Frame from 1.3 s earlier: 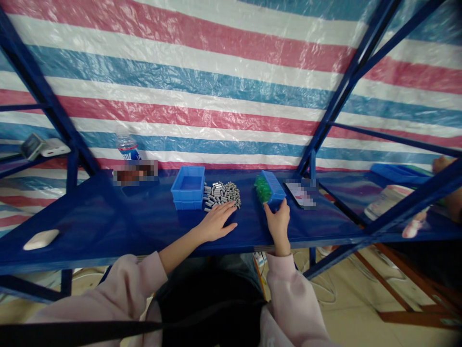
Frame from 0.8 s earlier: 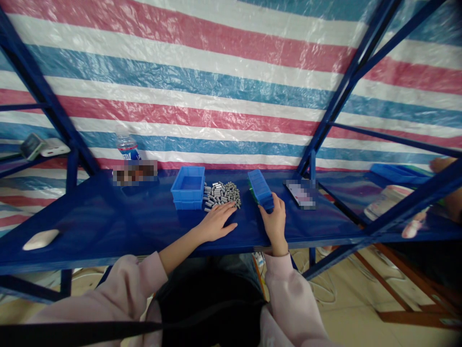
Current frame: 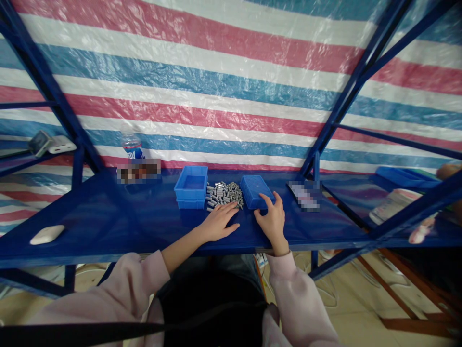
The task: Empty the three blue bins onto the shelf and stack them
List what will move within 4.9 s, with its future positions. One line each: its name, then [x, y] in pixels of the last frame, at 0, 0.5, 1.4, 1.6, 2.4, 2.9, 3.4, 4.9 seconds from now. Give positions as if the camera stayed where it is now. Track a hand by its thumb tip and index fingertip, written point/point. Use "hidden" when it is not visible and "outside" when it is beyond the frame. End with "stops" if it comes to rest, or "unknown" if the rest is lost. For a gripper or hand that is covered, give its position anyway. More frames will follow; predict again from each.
blue plastic bin: [256, 190] [256, 189] [264, 184] [270, 183] [286, 182] [253, 183] [224, 180] [190, 174]
left hand: [239, 225]/[241, 211] [245, 224]/[245, 204] [250, 222]/[250, 201] [250, 221]/[249, 201] [253, 222]/[254, 200] [246, 219]/[254, 206] [213, 206]/[222, 203] [205, 189]/[168, 174]
right hand: [259, 208]/[260, 194] [249, 199]/[273, 188] [258, 193]/[283, 188] [268, 192]/[286, 191] [298, 196]/[288, 193] [272, 197]/[253, 194] [237, 204]/[223, 206] [223, 216]/[220, 215]

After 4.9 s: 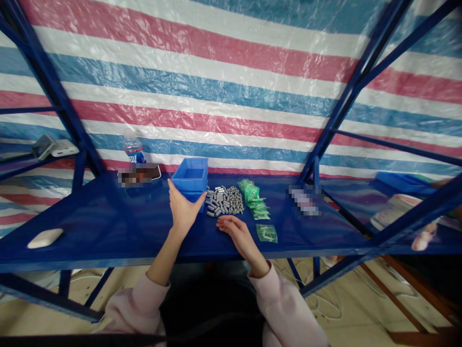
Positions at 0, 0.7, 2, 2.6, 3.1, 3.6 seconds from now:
left hand: [205, 193]/[168, 178] [204, 187]/[168, 170] [201, 203]/[170, 185] [199, 210]/[176, 191] [197, 208]/[176, 191] [232, 234]/[232, 211]

